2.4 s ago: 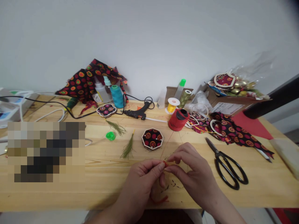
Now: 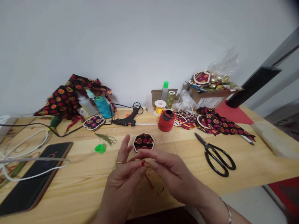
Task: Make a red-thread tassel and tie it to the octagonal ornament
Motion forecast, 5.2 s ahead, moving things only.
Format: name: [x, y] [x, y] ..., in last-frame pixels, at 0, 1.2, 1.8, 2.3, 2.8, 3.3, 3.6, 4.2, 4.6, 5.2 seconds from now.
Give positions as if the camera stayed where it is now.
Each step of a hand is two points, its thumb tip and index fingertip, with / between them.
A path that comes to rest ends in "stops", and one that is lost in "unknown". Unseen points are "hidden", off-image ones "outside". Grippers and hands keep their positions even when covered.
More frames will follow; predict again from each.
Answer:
red thread tassel bundle: [147, 175] [139, 155] [144, 180] [157, 168] [146, 195] [144, 198] [145, 198] [144, 201] [143, 203] [137, 202]
black scissors: [212, 152] [212, 152] [212, 152] [212, 152] [212, 152] [211, 152] [211, 152] [162, 169] [176, 150] [180, 182]
left hand: [146, 165]/[146, 164] [120, 156]/[120, 155] [99, 173]/[124, 175] [159, 166]/[166, 157] [156, 165]/[162, 174] [156, 165]/[157, 168] [156, 164]/[158, 166] [153, 178]/[161, 182] [153, 176]/[157, 188] [150, 169]/[155, 171]
right hand: [151, 162]/[138, 153] [165, 149]/[163, 156] [167, 149]/[165, 157] [161, 165]/[160, 174] [160, 159]/[160, 165] [213, 155]/[213, 152] [218, 159]/[214, 153] [148, 177]/[154, 172] [164, 152]/[171, 152] [184, 202]/[185, 195]

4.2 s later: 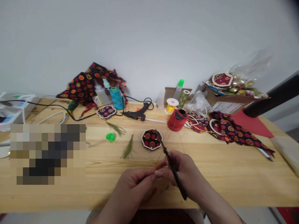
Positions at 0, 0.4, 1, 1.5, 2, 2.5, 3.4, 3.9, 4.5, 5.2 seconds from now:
red thread tassel bundle: [150, 194] [149, 196] [144, 194] [147, 196] [148, 196] [143, 192] hidden hidden [150, 176] [154, 190]
black scissors: [172, 167] [189, 150] [188, 183] [178, 184] [179, 185] [204, 189] [239, 165] stops
red thread spool: [178, 120] [178, 120] [178, 120] [178, 120] [178, 120] [178, 120] [178, 120] [176, 114] [159, 107] [161, 108]
left hand: [161, 173]/[168, 179] [161, 172]/[163, 184] [159, 165]/[163, 167] [162, 169]/[169, 173] [163, 170]/[169, 172] [155, 161]/[156, 164] unknown
right hand: [156, 171]/[161, 168] [174, 150]/[181, 151] [190, 203]/[192, 197] [176, 199]/[180, 198] [183, 199]/[176, 203] [212, 205]/[213, 204] [216, 142]/[213, 133] [175, 113]/[176, 105] [162, 113]/[162, 103] [174, 158]/[168, 149]

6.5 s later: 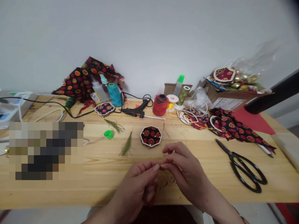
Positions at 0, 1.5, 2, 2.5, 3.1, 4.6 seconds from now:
red thread tassel bundle: [153, 193] [155, 186] [155, 186] [154, 191] [153, 180] [154, 172]
left hand: [161, 165]/[162, 175] [161, 164]/[165, 179] [162, 164]/[161, 181] [162, 166]/[159, 185] [155, 157]/[156, 157] [148, 154]/[150, 151]
right hand: [166, 161]/[163, 167] [166, 160]/[165, 168] [167, 155]/[166, 166] [164, 162]/[164, 169] [164, 160]/[161, 162] [161, 164]/[155, 171]

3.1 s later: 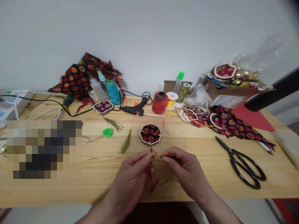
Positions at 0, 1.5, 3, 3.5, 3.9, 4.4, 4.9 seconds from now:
red thread tassel bundle: [152, 177] [153, 170] [144, 176] [149, 180] [151, 184] [162, 174] [157, 176]
left hand: [154, 155]/[156, 155] [147, 151]/[149, 149] [149, 150]/[147, 153] [160, 160]/[161, 163] [162, 164]/[165, 170] [164, 170]/[165, 183] [161, 164]/[164, 174]
right hand: [164, 157]/[160, 160] [160, 162]/[155, 168] [196, 167]/[197, 174] [157, 178]/[155, 149] [169, 166]/[166, 173] [163, 161]/[161, 170] [165, 163]/[161, 166]

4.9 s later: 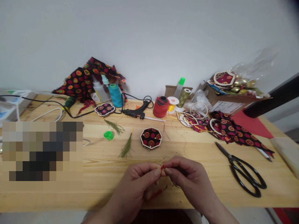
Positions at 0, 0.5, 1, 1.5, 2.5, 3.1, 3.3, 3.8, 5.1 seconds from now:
red thread tassel bundle: [158, 182] [158, 177] [159, 175] [158, 175] [156, 173] [157, 176] [159, 181] [164, 183] [158, 174]
left hand: [162, 169]/[165, 180] [162, 169]/[167, 178] [161, 168]/[166, 176] [159, 168]/[164, 175] [159, 168]/[164, 170] [160, 168]/[165, 173] [164, 172]/[169, 177] [167, 179]/[168, 198] [161, 168]/[167, 175]
right hand: [166, 169]/[162, 171] [168, 173]/[162, 173] [169, 176]/[162, 176] [170, 175]/[163, 176] [164, 179]/[163, 186] [165, 176]/[162, 182] [173, 164]/[171, 172] [166, 168]/[164, 175] [165, 179]/[161, 185]

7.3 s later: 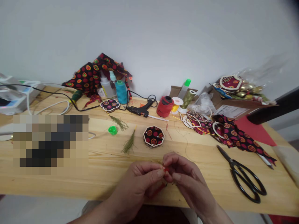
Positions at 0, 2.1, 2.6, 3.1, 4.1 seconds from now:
left hand: [166, 171]/[171, 179] [165, 172]/[169, 186] [167, 169]/[171, 186] [166, 170]/[167, 188] [168, 174]/[172, 187]
right hand: [170, 177]/[168, 168] [175, 170]/[168, 163] [168, 165]/[159, 162] [166, 170]/[165, 169] [169, 168]/[170, 177]

